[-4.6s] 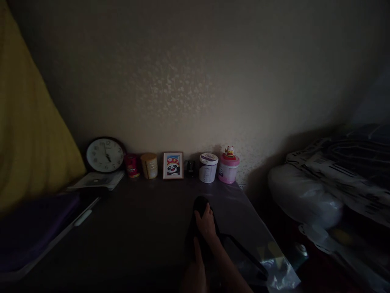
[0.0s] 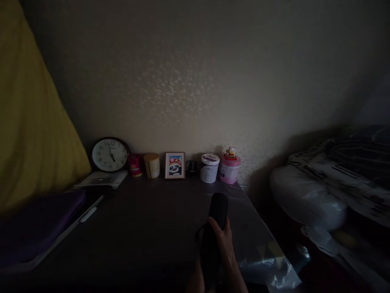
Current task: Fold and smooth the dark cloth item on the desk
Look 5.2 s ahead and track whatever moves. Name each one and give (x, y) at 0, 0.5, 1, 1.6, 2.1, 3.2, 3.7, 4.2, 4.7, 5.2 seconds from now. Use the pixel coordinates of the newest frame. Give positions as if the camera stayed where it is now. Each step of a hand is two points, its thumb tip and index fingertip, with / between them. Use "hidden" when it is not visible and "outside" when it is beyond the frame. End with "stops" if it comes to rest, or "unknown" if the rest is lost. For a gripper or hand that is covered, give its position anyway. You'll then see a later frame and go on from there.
black folding umbrella: (213, 238) (214, 239) (214, 239) (210, 229) (205, 232) stops
left hand: (215, 277)/(202, 245) (215, 280)/(205, 245) (209, 282)/(201, 246) (206, 252)/(196, 226) (200, 252)/(198, 227) (200, 253)/(204, 231) (201, 255)/(199, 230) (196, 264)/(192, 233) (189, 270)/(193, 234) (191, 264)/(193, 235)
right hand: (212, 217)/(218, 212) (214, 217)/(217, 214) (212, 218)/(214, 217) (210, 216)/(215, 213) (207, 221)/(202, 214) (205, 224)/(200, 225) (200, 220)/(198, 223) (211, 218)/(206, 214) (203, 224)/(195, 223) (233, 222)/(230, 219)

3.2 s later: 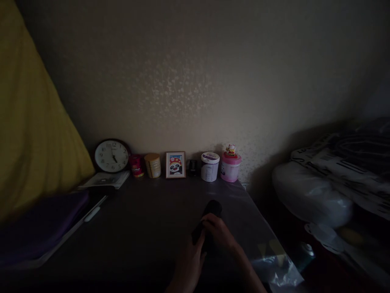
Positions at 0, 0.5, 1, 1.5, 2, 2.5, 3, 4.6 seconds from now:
black folding umbrella: (206, 230) (206, 231) (204, 232) (205, 231) (205, 231) (201, 230) (195, 226) (203, 218)
left hand: (200, 251)/(204, 229) (201, 253)/(199, 229) (196, 261)/(192, 231) (190, 268)/(194, 232) (192, 262)/(193, 233) (191, 254)/(187, 231) (174, 251)/(174, 223) (187, 245)/(183, 262)
right hand: (205, 222)/(200, 224) (200, 218)/(198, 222) (211, 216)/(206, 212) (203, 222)/(195, 222) (233, 220)/(230, 217) (236, 225)/(232, 223) (235, 226)/(231, 223) unknown

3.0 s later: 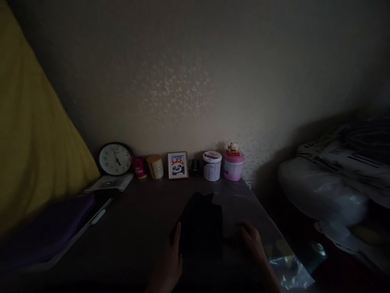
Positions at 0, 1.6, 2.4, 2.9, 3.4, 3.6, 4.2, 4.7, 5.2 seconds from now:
black folding umbrella: (199, 227) (205, 219) (214, 223) (218, 225) (219, 231) (220, 234) (220, 233) stops
left hand: (178, 252)/(177, 224) (189, 247)/(186, 265) unknown

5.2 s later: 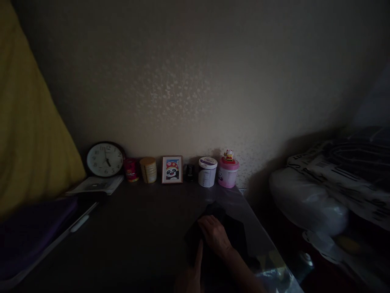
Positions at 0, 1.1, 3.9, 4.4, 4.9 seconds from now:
black folding umbrella: (213, 240) (214, 242) (212, 233) (211, 232) (215, 237)
left hand: (202, 280)/(200, 245) (195, 280)/(194, 251) unknown
right hand: (202, 225)/(197, 224) (203, 222)/(200, 225) (200, 232)/(196, 238) (201, 218)/(199, 221) (237, 217)/(235, 215)

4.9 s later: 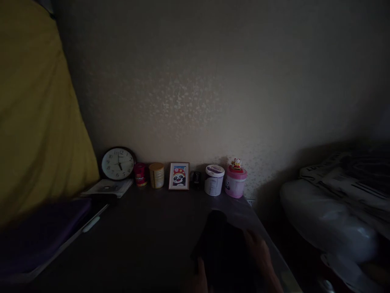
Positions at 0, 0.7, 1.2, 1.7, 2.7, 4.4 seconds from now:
black folding umbrella: (221, 251) (219, 250) (215, 248) (213, 249) (213, 244) (212, 248)
left hand: (207, 290)/(198, 260) (208, 285)/(199, 259) (210, 284)/(201, 262) (210, 288)/(202, 258) (198, 262)/(196, 250) (203, 284)/(196, 254)
right hand: (245, 231)/(243, 228) (239, 244)/(238, 240) (208, 229)/(211, 219) (203, 232)/(202, 230) (212, 225)/(207, 225) (208, 231)/(212, 221)

